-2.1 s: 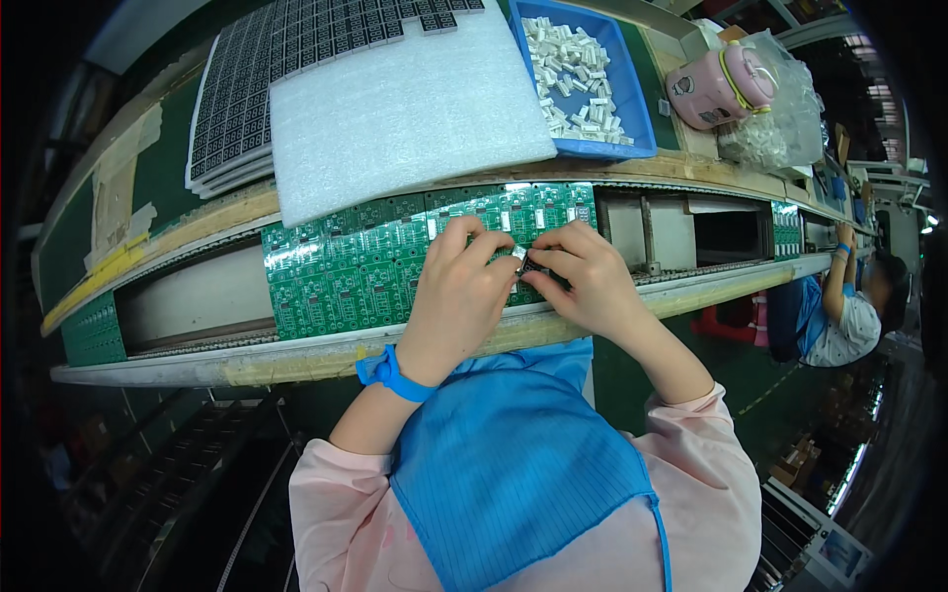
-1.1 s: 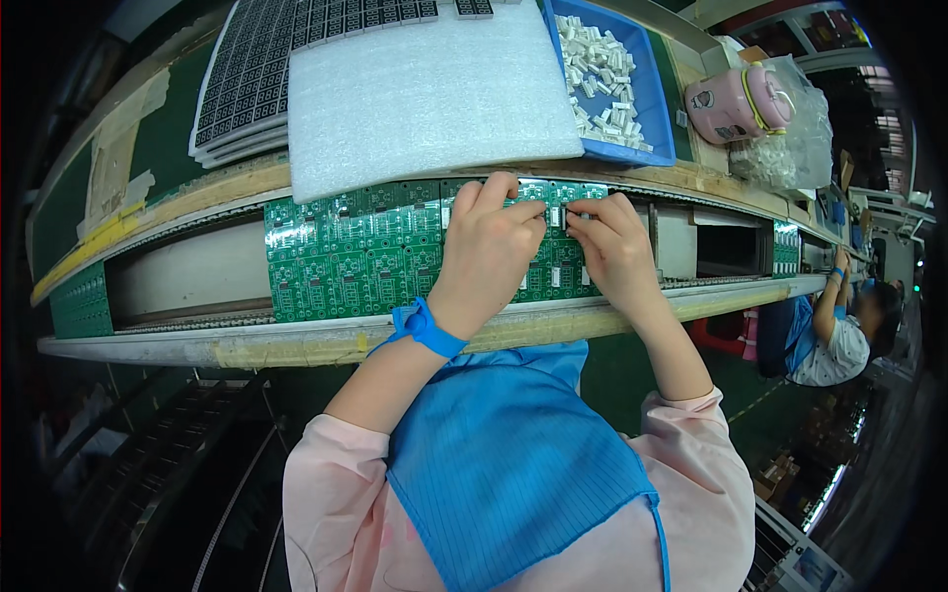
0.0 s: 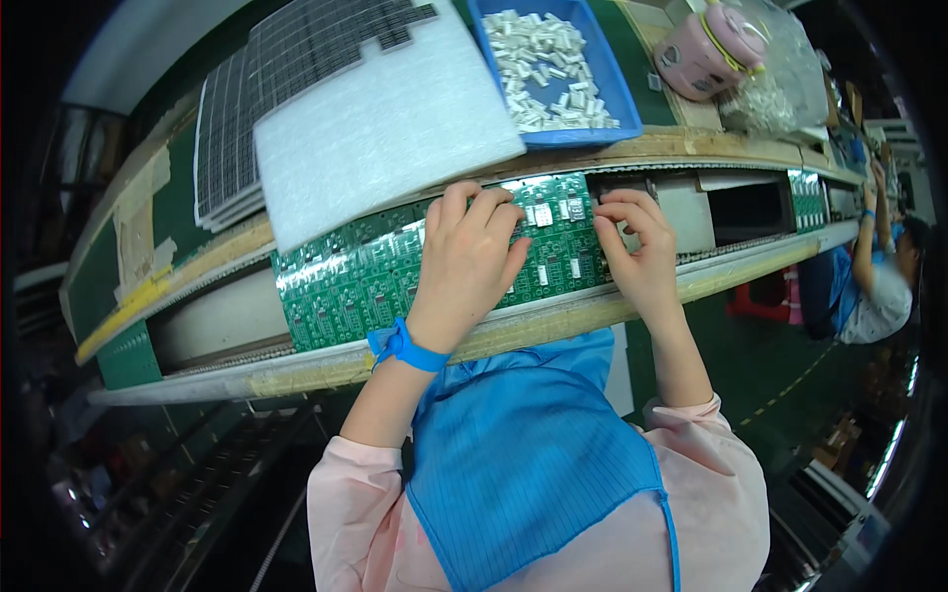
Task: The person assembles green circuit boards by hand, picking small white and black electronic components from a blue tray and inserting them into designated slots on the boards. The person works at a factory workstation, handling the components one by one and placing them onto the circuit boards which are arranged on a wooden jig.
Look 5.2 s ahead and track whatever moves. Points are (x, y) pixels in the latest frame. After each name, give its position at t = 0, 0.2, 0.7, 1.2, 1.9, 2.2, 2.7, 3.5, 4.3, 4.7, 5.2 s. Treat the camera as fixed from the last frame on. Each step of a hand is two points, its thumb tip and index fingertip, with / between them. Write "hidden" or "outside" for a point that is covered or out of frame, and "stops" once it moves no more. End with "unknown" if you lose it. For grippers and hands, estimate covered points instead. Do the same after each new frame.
black seven-segment display module: hidden hidden (562, 210) (563, 207) (540, 214) stops
black seven-segment display module: hidden hidden hidden hidden (506, 220) (506, 218) (512, 217) (508, 219) (472, 226) stops
left hand: (521, 240)/(521, 223) (552, 232)/(555, 206) (549, 226)/(556, 212) (543, 224)/(551, 210) (502, 236)/(515, 204) (502, 231)/(510, 216) (508, 232)/(518, 219) (509, 235)/(518, 223) (470, 243)/(477, 224) stops
right hand: (596, 224)/(598, 211) (586, 243)/(590, 221) (570, 247)/(571, 229) (573, 248)/(574, 244) (563, 249)/(565, 235) (569, 247)/(575, 248) (567, 247)/(574, 244) (567, 247)/(574, 248) (569, 247)/(572, 239) stops

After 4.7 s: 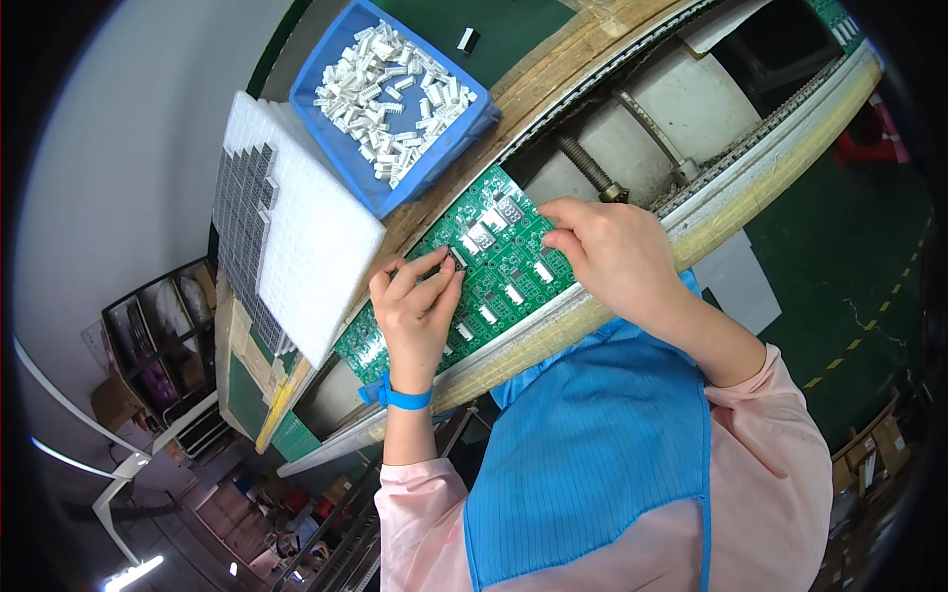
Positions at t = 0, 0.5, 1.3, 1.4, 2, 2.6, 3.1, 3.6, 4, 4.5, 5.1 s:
black seven-segment display module: hidden hidden hidden hidden hidden (270, 171) (559, 255) (547, 268) (553, 262) (552, 264) hidden
left hand: (455, 277)/(450, 262) (454, 282)/(451, 267) (280, 219)/(264, 203) (284, 207)/(266, 191) (288, 197)/(274, 183) (287, 227)/(251, 220) (522, 302)/(507, 283) (527, 303)/(515, 282) (519, 306)/(513, 286) (522, 304)/(514, 284) (556, 366)/(519, 343)
right hand: (548, 236)/(553, 224) (550, 234)/(553, 222) (298, 184)/(278, 175) (294, 178)/(278, 170) (289, 174)/(279, 144) (299, 212)/(292, 172) (550, 261)/(547, 241) (568, 281)/(546, 268) (575, 276)/(550, 267) (579, 275)/(551, 267) (573, 336)/(562, 317)

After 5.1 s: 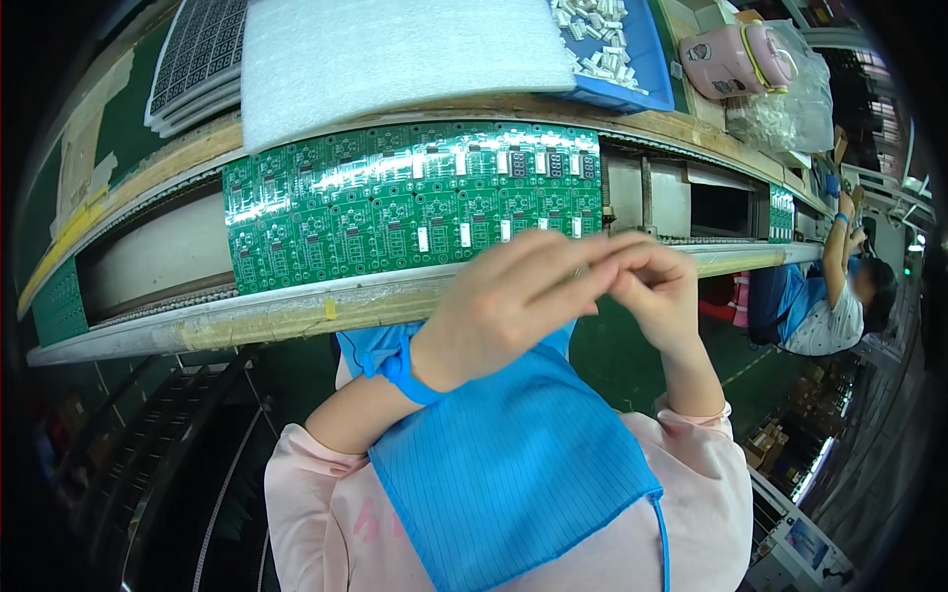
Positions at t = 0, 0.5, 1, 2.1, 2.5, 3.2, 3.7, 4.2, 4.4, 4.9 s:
black seven-segment display module: hidden hidden (593, 229) (590, 227) (595, 225) (596, 225) (579, 227) (561, 229) stops
left hand: (584, 307)/(603, 264) (567, 344)/(569, 337) (558, 301)/(567, 282) (560, 292)/(561, 279) (562, 292)/(562, 278) (560, 292)/(559, 280) (561, 288)/(589, 243) (532, 259)/(538, 225) (513, 254)/(525, 230) (519, 264)/(529, 242)
right hand: (596, 288)/(594, 268) (608, 326)/(601, 315) (590, 240)/(604, 225) (592, 245)/(593, 233) (596, 242)/(596, 229) (598, 245)/(605, 242) (572, 291)/(560, 275) (570, 247)/(569, 231) stops

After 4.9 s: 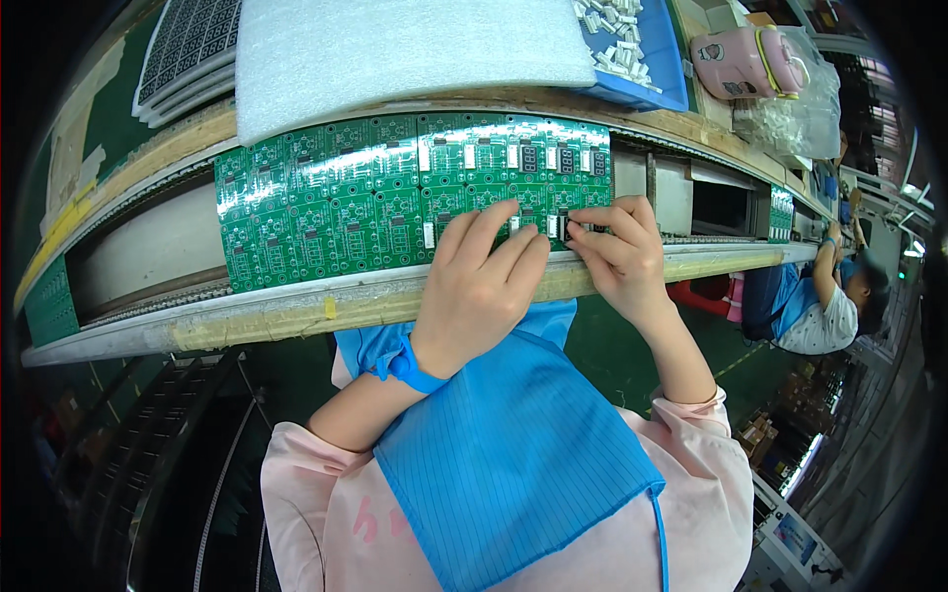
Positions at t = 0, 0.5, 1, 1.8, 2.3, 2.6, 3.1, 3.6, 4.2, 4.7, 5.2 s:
black seven-segment display module: (567, 226) (567, 226) (600, 227) stops
black seven-segment display module: hidden hidden hidden (534, 223) (538, 226) (527, 226) (530, 229) (565, 227) stops
left hand: (525, 260)/(536, 239) (529, 264)/(536, 248) (553, 257)/(567, 230) (533, 246)/(540, 234) (520, 241)/(533, 229) (500, 240)/(522, 227) (502, 243)/(520, 225) (447, 112)/(496, 65) outside outside outside
right hand: (575, 241)/(574, 230) (575, 242)/(573, 230) (604, 214)/(602, 194) (572, 197)/(569, 190) (576, 199)/(569, 195) (568, 198)/(563, 196) (568, 205)/(565, 207) (641, 149)/(636, 132) outside outside outside

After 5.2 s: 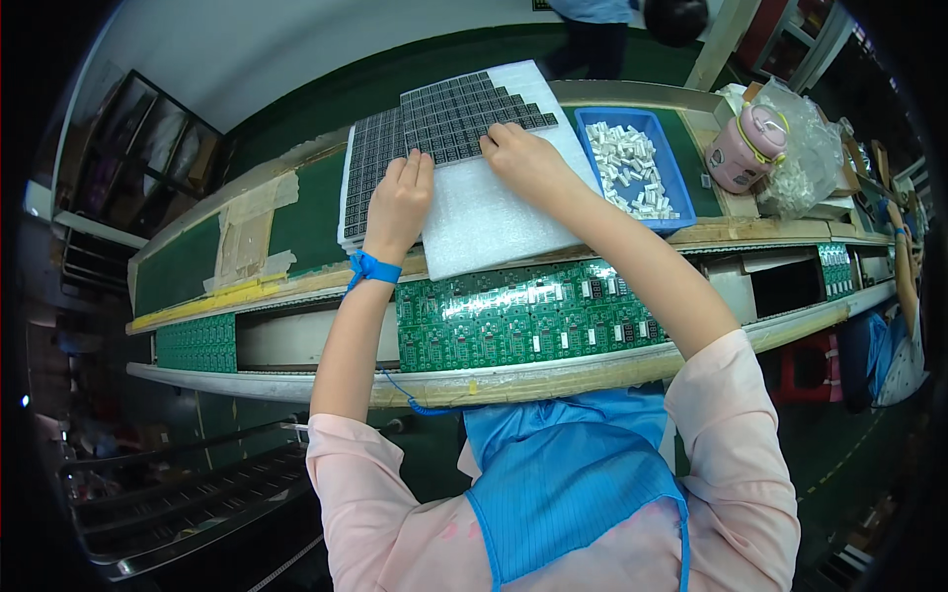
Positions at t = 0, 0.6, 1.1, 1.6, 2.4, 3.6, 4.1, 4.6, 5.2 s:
black seven-segment display module: hidden hidden (606, 353) (605, 335) stops
black seven-segment display module: hidden hidden (599, 363) (584, 339) (583, 345) (582, 345) (578, 344) (556, 348) (544, 350)
left hand: (418, 180)/(424, 154) (511, 287)/(519, 248) (588, 375)/(594, 357) (575, 356)/(579, 342) (575, 357)/(580, 345) (574, 358)/(579, 346) (572, 358)/(578, 345) (554, 358)/(560, 345) (539, 360)/(550, 350)
right hand: (498, 158)/(491, 146) (538, 275)/(521, 233) (612, 370)/(609, 352) (617, 349)/(614, 341) (617, 350)/(616, 342) (619, 350)/(608, 336) (612, 361)/(610, 341) (596, 360)/(601, 344) (590, 361)/(592, 349)

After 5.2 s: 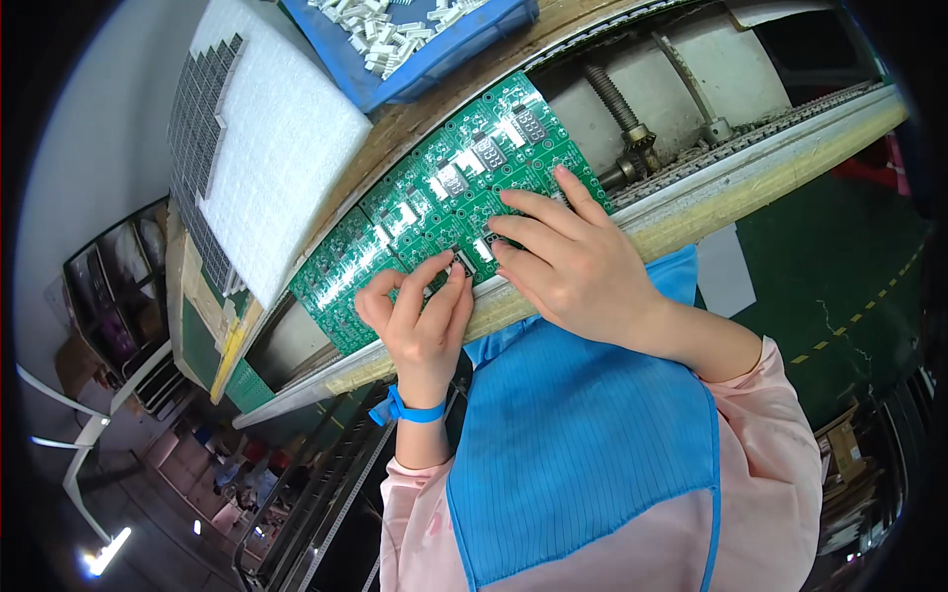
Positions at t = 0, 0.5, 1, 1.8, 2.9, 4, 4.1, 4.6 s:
black seven-segment display module: (461, 265) (457, 268) (458, 270) (459, 263) (311, 406) stops
black seven-segment display module: hidden hidden hidden hidden hidden (242, 104) (238, 107) (286, 144)
left hand: (457, 282)/(457, 273) (451, 288)/(449, 280) (452, 290)/(448, 286) (463, 293)/(457, 279) (237, 150)/(227, 140) (227, 147)/(221, 143) (223, 149)/(221, 145) (233, 144)/(218, 117)
right hand: (513, 269)/(508, 252) (511, 272)/(505, 254) (511, 274)/(503, 254) (518, 271)/(513, 252) (253, 114)/(246, 100) (239, 115)/(241, 99) (233, 115)/(236, 100) (278, 158)/(288, 134)

